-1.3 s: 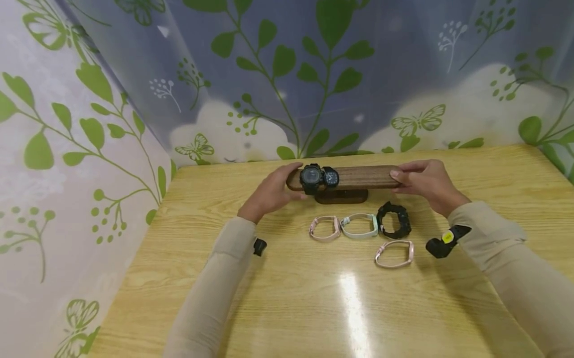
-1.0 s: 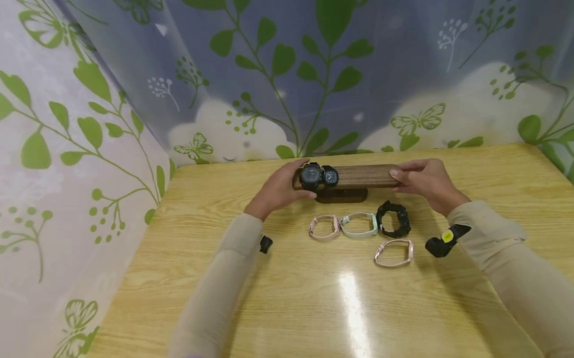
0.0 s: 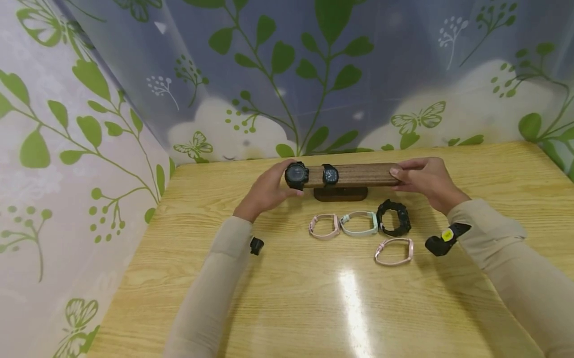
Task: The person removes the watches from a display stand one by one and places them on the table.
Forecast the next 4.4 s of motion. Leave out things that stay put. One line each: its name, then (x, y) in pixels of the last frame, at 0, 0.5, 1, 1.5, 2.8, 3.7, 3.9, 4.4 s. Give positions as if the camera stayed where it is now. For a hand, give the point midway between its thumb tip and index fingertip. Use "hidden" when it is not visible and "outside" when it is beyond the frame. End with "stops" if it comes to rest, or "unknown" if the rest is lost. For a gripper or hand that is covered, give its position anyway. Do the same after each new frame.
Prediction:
large black sports watch: (297, 175) (286, 177) (279, 180) (286, 193) (342, 243) (364, 252) stops
left hand: (300, 177) (290, 178) (283, 182) (289, 194) (342, 240) (360, 252) stops

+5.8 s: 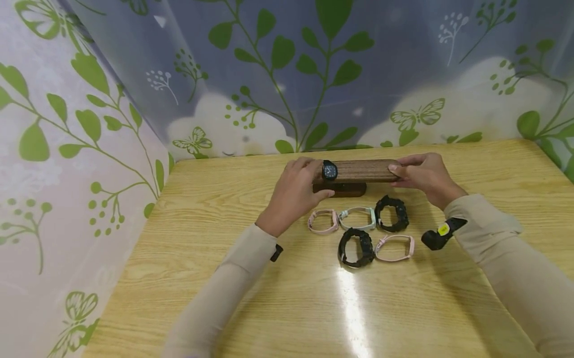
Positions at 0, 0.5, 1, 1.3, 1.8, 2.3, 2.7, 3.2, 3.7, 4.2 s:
small black watch: (329, 171) (329, 171) (329, 172) (328, 172) (315, 172) (304, 172) (294, 173) (285, 174) (279, 183) (287, 211)
left hand: (326, 178) (326, 172) (330, 173) (330, 173) (318, 173) (308, 173) (299, 174) (290, 175) (285, 186) (293, 213)

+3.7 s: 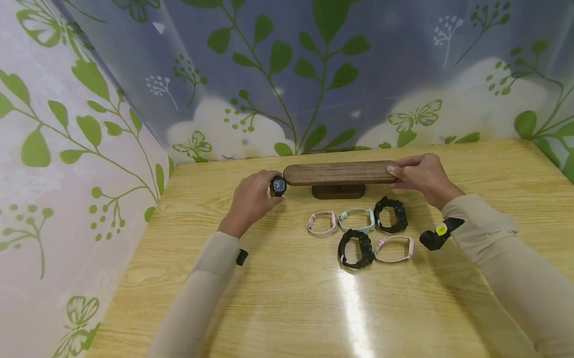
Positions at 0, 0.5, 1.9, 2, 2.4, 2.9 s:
small black watch: (278, 185) (287, 213) (323, 247) (325, 248) stops
left hand: (284, 188) (292, 215) (323, 248) (324, 248) (323, 252) (325, 253)

